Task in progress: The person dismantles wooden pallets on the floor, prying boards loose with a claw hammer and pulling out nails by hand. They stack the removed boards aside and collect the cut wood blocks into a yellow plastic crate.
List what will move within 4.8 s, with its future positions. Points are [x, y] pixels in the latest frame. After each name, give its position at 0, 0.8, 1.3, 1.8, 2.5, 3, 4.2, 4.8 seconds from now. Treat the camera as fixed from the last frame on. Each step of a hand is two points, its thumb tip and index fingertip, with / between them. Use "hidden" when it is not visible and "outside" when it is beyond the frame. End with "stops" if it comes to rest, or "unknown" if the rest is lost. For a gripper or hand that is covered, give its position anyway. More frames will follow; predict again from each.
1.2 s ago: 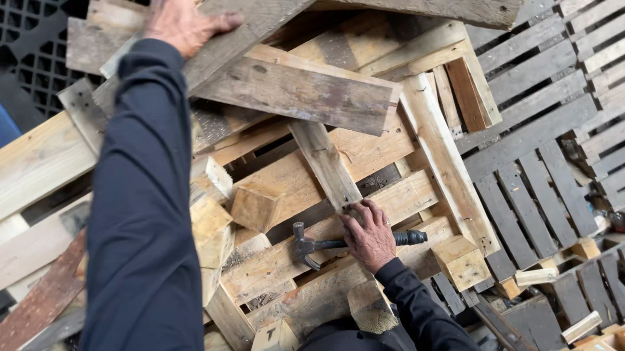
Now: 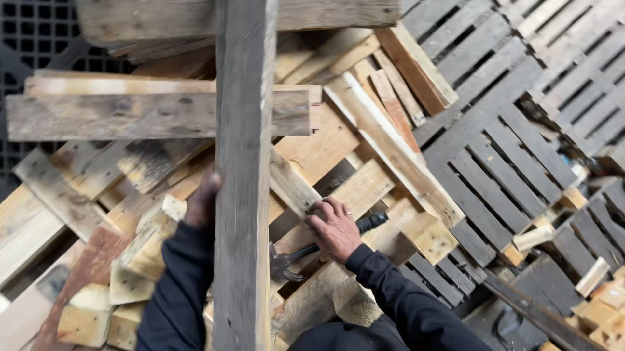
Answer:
bundle of weathered grey planks: [244, 166] [378, 228] [494, 276] [580, 274] [554, 273] [505, 247] [336, 160] [340, 169]
pale wooden block with dark mark: [151, 252] [151, 252] [151, 252] [151, 252] [151, 252] [151, 252] [193, 250] [232, 225]
left hand: [217, 178]/[244, 161] [395, 323]/[381, 246] outside/[535, 275] outside/[612, 305] [624, 303]/outside [498, 307]/[479, 264] [337, 175]/[312, 144] [329, 230]/[288, 196]
right hand: [314, 232]/[308, 218] [419, 288]/[397, 255] [570, 327]/[557, 286] outside outside [485, 335]/[475, 331] [420, 265]/[413, 255] [388, 260]/[388, 232]

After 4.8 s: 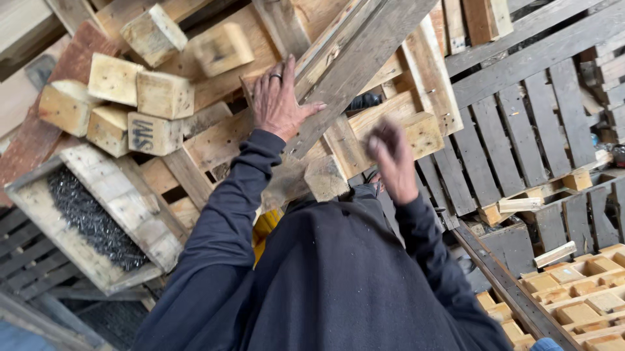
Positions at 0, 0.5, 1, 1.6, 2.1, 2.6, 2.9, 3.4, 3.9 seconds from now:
bundle of weathered grey planks: [356, 54] [367, 59] [353, 70] [323, 38] [290, 57] [252, 78] [221, 95] stops
weathered grey plank: hidden hidden hidden [326, 38] [332, 150] [328, 165] [323, 172] [329, 172] [328, 168]
brown wooden block: [256, 86] [257, 89] [193, 71] [178, 66] stops
left hand: [324, 104]/[291, 53] [277, 105]/[277, 66] [211, 76]/[183, 46] [309, 96]/[293, 37] [275, 207]/[270, 167] [285, 216]/[264, 174] [397, 171]/[382, 120] [405, 153]/[398, 112] [401, 155]/[402, 115]
right hand: [373, 141]/[383, 117] [382, 34]/[393, 35] [381, 34]/[373, 31] [359, 34]/[364, 40] unknown

